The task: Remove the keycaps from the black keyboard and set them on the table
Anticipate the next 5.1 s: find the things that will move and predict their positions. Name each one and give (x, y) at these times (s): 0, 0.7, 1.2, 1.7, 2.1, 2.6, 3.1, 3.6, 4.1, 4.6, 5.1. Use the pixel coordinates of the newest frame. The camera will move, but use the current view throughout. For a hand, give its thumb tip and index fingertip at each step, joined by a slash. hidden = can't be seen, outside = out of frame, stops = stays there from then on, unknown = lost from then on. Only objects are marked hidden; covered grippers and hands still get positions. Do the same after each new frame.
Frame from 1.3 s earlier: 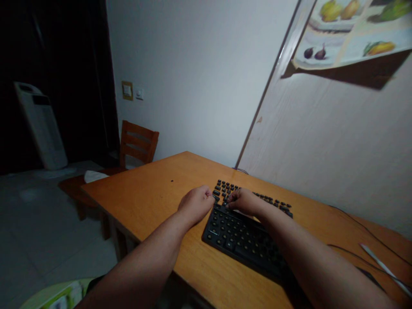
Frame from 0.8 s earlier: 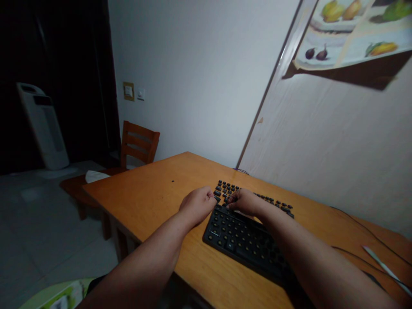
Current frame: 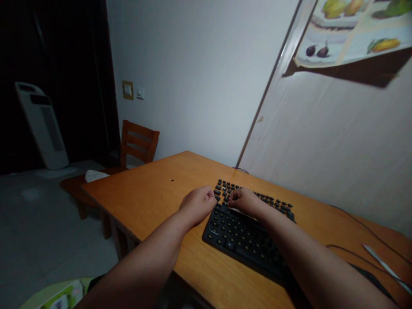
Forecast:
wire keycap puller: (236, 197) (253, 195) (254, 213) (243, 224) (240, 226) (241, 224) (250, 218) (259, 213) (262, 209) stops
small black keycap: (230, 245) (230, 245) (230, 245) (230, 245) (230, 245) (231, 245) (235, 235) (242, 211) (241, 207) (227, 199) (223, 204)
left hand: (212, 200)/(212, 203) (212, 197)/(212, 199) (208, 173)/(207, 175) (214, 180)/(214, 181) (221, 186)/(221, 188) (233, 205)/(234, 205) (237, 209)/(236, 211) (245, 208)/(242, 208) (241, 205)/(239, 204) (227, 195)/(228, 195) (216, 207)/(218, 206)
right hand: (229, 205)/(231, 205) (250, 194)/(244, 201) (247, 218)/(246, 216) (235, 232)/(236, 232) (232, 238)/(234, 242) (233, 230)/(235, 238) (243, 217)/(245, 228) (250, 214)/(246, 215) (257, 210)/(251, 206) (254, 209)/(253, 208) (258, 214)/(259, 215)

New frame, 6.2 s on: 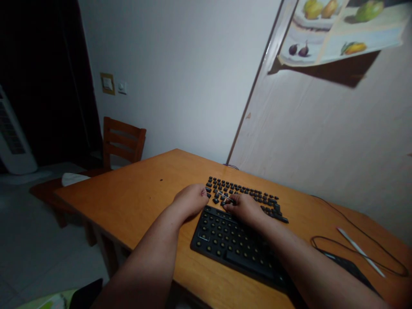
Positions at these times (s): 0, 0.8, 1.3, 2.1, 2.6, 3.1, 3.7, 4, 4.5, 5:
wire keycap puller: (232, 201) (221, 195) (226, 192) (227, 197) (248, 194) (269, 225) (259, 243) (256, 243) (258, 249) (271, 248)
left hand: (206, 197)/(204, 201) (200, 189)/(199, 191) (201, 188)/(200, 191) (202, 190)/(201, 192) (206, 192)/(207, 195) (212, 196)/(214, 198) (215, 200)/(216, 201) (218, 203)/(220, 202) (225, 207)/(227, 208) (228, 212)/(228, 214)
right hand: (227, 207)/(228, 207) (217, 201)/(221, 202) (223, 198)/(222, 199) (227, 207)/(227, 206) (243, 194)/(238, 204) (257, 227)/(254, 227) (249, 248)/(249, 251) (247, 250)/(246, 256) (240, 247)/(246, 257) (249, 238)/(259, 259)

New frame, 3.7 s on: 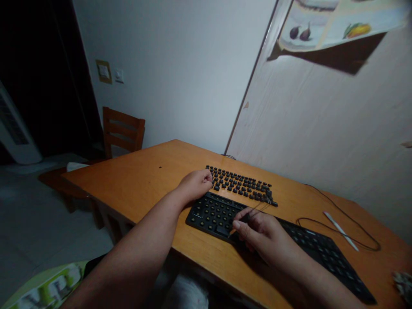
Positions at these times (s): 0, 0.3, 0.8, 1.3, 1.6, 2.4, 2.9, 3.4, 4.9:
wire keycap puller: (245, 219) (242, 219) (244, 224) (255, 222) (263, 217) (272, 223) (274, 221) (265, 204) (251, 212)
long black space bar keycap: (234, 237) (234, 237) (234, 237) (236, 235) (238, 232) (243, 231) (243, 228) (244, 221) (241, 219)
left hand: (210, 185)/(211, 186) (212, 187)/(214, 187) (218, 191)/(220, 192) (221, 195)/(221, 197) (229, 194)/(227, 197) (245, 223)/(241, 216) (246, 217)/(239, 214) (239, 218)/(236, 212) (235, 222)/(238, 210)
right hand: (236, 222)/(236, 226) (234, 224)/(233, 229) (229, 223)/(234, 231) (237, 214)/(244, 232) (247, 208)/(251, 225) (254, 214)/(257, 232) (260, 212)/(252, 227) (254, 204)/(251, 216) (246, 230)/(251, 230)

